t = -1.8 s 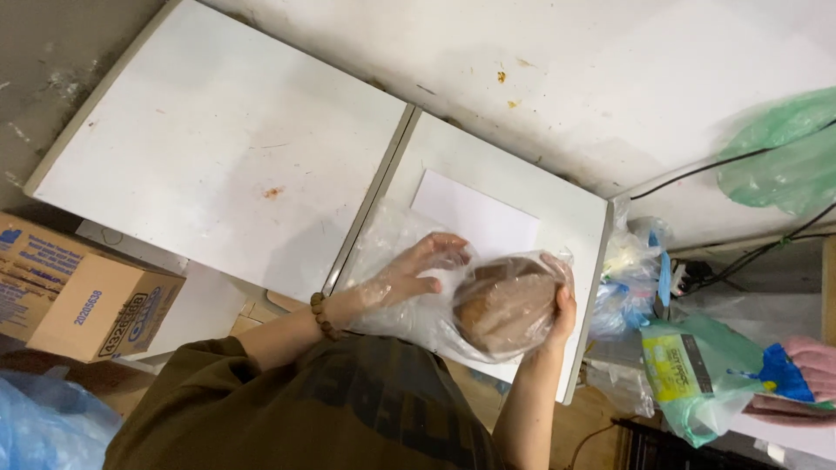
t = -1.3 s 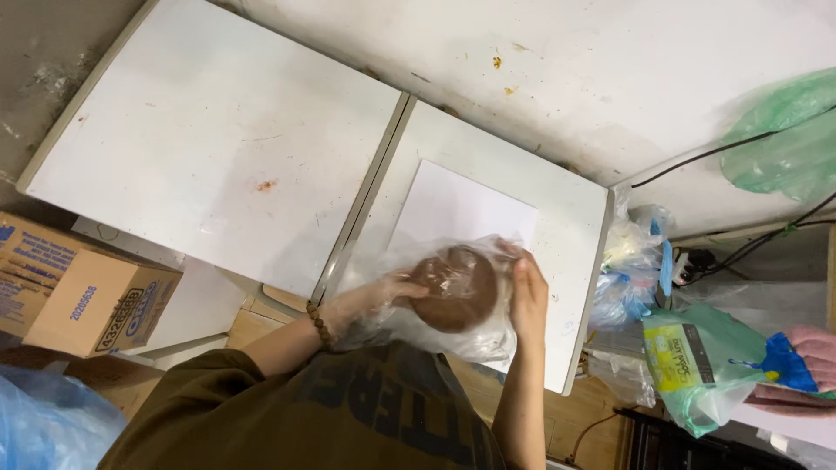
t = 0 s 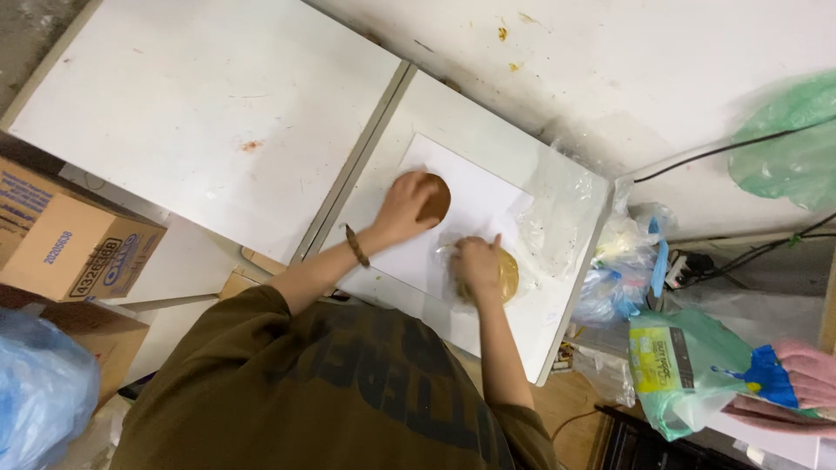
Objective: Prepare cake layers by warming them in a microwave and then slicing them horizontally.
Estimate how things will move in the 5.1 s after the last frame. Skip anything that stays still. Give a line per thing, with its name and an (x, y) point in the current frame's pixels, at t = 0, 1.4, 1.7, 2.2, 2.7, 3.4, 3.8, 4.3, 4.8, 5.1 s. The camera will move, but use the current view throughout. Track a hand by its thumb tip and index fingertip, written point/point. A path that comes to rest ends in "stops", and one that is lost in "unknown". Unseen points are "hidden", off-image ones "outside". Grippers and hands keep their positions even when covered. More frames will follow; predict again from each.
brown round cake layer: (427, 198) (465, 230) stops
green round cake layer: (489, 275) (537, 338) (558, 348) (552, 298) stops
clear plastic bag: (475, 269) (539, 305) (553, 319) (536, 301) (529, 304) (528, 305) (533, 307) (528, 298) stops
left hand: (437, 223)/(432, 187) (554, 209)/(548, 228) (566, 280)/(566, 277) (505, 286)/(505, 305) (500, 332)/(495, 325) (477, 242)/(478, 248) (504, 329)/(503, 318) (492, 298)/(489, 288) (494, 302)/(498, 296) (486, 282)/(488, 279)
right hand: (453, 262)/(461, 244) (552, 316)/(551, 315) (570, 320)/(579, 327) (548, 322)/(561, 321) (500, 327)/(492, 331) (523, 334)/(518, 345) (520, 329)/(511, 317) (517, 324)/(519, 320) (512, 318)/(513, 317) (510, 319)/(510, 318)

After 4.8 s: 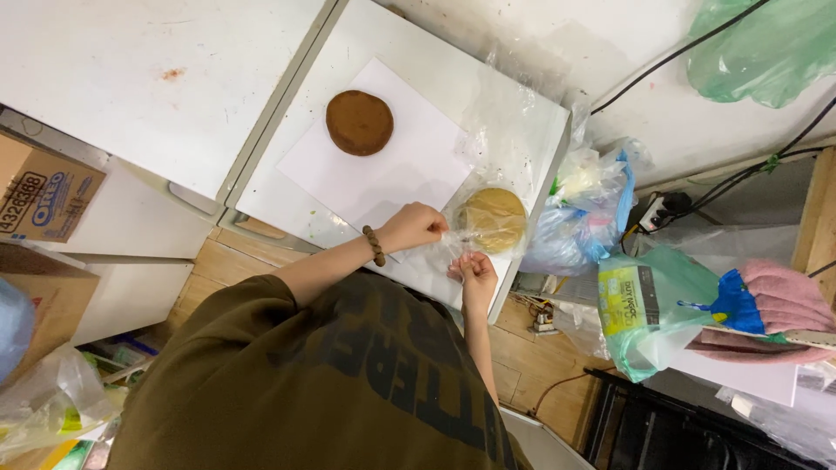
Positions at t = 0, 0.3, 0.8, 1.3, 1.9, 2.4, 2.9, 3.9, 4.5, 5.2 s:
green round cake layer: (492, 219) (492, 219) (492, 219) (492, 219) (491, 224) (526, 236) (494, 248) (467, 224) (466, 248) (446, 274)
green round cake layer: hidden hidden hidden hidden hidden (545, 236) (508, 250) hidden hidden (467, 272)
clear plastic bag: (478, 232) (474, 230) (476, 234) (476, 235) (475, 235) (490, 243) (462, 253) (460, 233) (460, 240) (446, 261)
left hand: (437, 236)/(443, 230) (430, 216)/(432, 213) (437, 206)/(442, 171) (438, 272)/(446, 271) (507, 239)/(521, 231) (511, 279)/(528, 199) (481, 279)/(492, 219) (474, 257)/(474, 208) (458, 275)/(483, 250) (455, 273)/(483, 250)
right hand: (464, 256)/(466, 255) (463, 258)/(464, 257) (433, 289)/(452, 273) (454, 270)/(459, 270) (418, 281)/(419, 279) (544, 301)/(551, 244) (542, 272)/(547, 240) (518, 227)/(508, 230) (504, 229)/(505, 231) (473, 278)/(474, 249)

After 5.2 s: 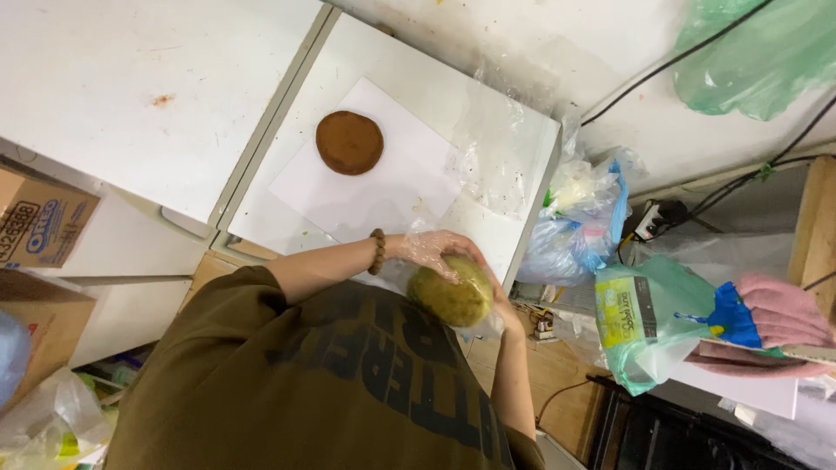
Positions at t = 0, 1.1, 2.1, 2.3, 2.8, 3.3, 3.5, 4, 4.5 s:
green round cake layer: (447, 291) (349, 116) (407, 247) (406, 255) (397, 251) stops
green round cake layer: (468, 287) (534, 178) (524, 230) stops
clear plastic bag: (447, 277) (520, 177) (520, 229) stops
yellow rubber band: (418, 204) (418, 204) (418, 204) (418, 204) (477, 321) outside outside outside outside
left hand: (456, 288)/(483, 264) (335, 142)/(312, 113) (406, 268)/(414, 234) (437, 281)/(444, 254) (471, 243)/(475, 233) (336, 399)/(335, 378) (256, 457)/(255, 433) outside outside
right hand: (475, 291)/(475, 261) (556, 197)/(569, 183) (447, 370)/(456, 361) (398, 410)/(407, 405) (407, 459)/(410, 452) (346, 400)/(351, 392) (301, 448)/(302, 443) outside outside

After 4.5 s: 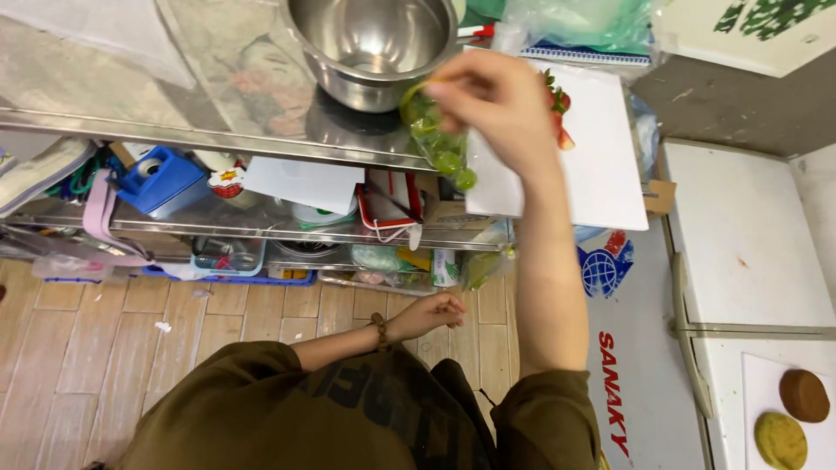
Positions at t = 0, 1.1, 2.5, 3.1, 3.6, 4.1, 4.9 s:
left hand: (458, 318)/(463, 312) (482, 340)/(486, 339) outside outside outside outside (671, 460)/(667, 468)
right hand: (429, 91)/(431, 87) (546, 450)/(552, 444) outside outside outside outside outside

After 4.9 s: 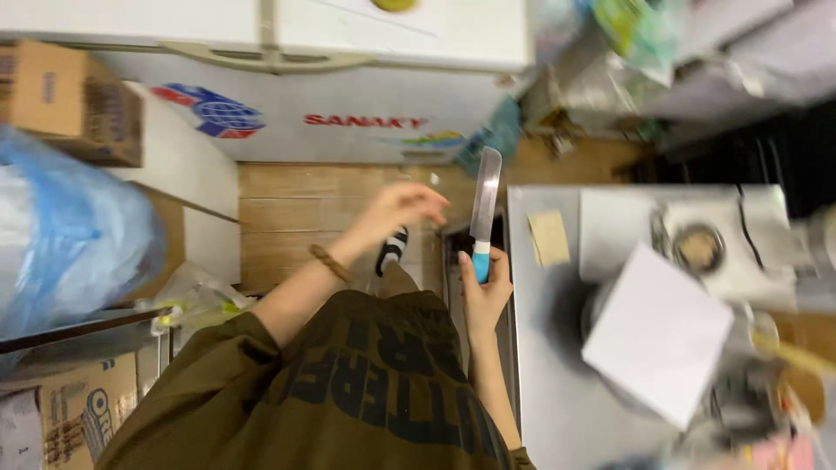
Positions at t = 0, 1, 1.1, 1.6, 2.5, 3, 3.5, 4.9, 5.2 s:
long knife with blue handle: (485, 215) (447, 85) (442, 87) (426, 103) (438, 97) (422, 100) (460, 78) (457, 67) (464, 98)
left hand: (432, 205)/(441, 203) (432, 55)/(426, 22) (436, 59)/(432, 21) (435, 63)/(432, 25) (441, 75)/(443, 28) (441, 66)/(437, 23) (450, 70)/(457, 34) (446, 67)/(453, 30) (442, 44)/(441, 16)
right hand: (461, 254)/(474, 254) (451, 102)/(447, 109) (447, 105)/(443, 110) (428, 114)/(423, 120) (443, 115)/(435, 121) (427, 118)/(419, 126) (477, 88)/(466, 102) (466, 67)/(464, 87) (481, 112)/(476, 131)

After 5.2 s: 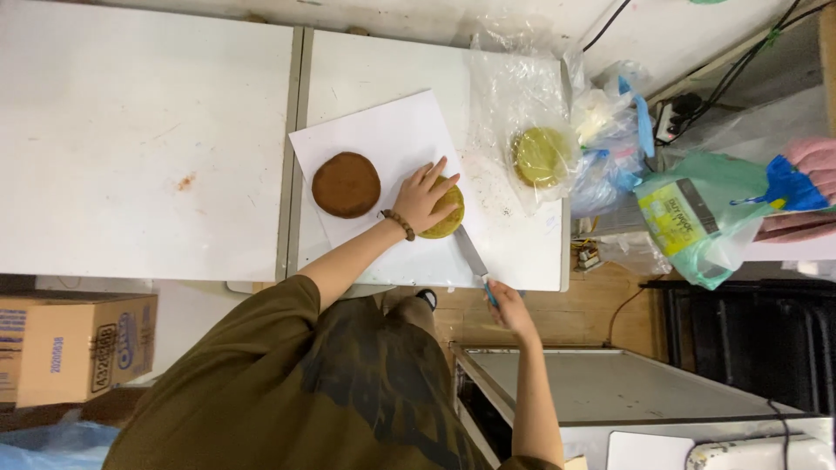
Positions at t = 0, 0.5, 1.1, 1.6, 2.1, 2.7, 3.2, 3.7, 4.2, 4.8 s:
green round cake layer: (435, 206) (431, 200) (436, 192) (433, 200) (430, 199) (444, 205) (440, 189) (449, 192) stops
long knife with blue handle: (474, 258) (438, 251) (462, 230) (444, 251) (418, 256) (425, 260) (508, 246) (485, 262) (414, 212) (401, 220)
left hand: (456, 207)/(458, 177) (450, 211)/(450, 179) (448, 194)/(430, 158) (452, 210)/(459, 180) (450, 204)/(453, 177) (464, 244)/(461, 183) (433, 181)/(430, 170) (425, 186)/(407, 149) (391, 208)/(355, 150) (385, 179)/(365, 143)
right hand: (491, 279)/(485, 296) (445, 270)/(435, 285) (469, 235)/(462, 254) (453, 271)/(443, 283) (420, 280)/(411, 297) (437, 246)/(426, 255) (493, 278)/(487, 283) (475, 293)/(470, 301) (417, 243)/(412, 246) (403, 246)/(398, 257)

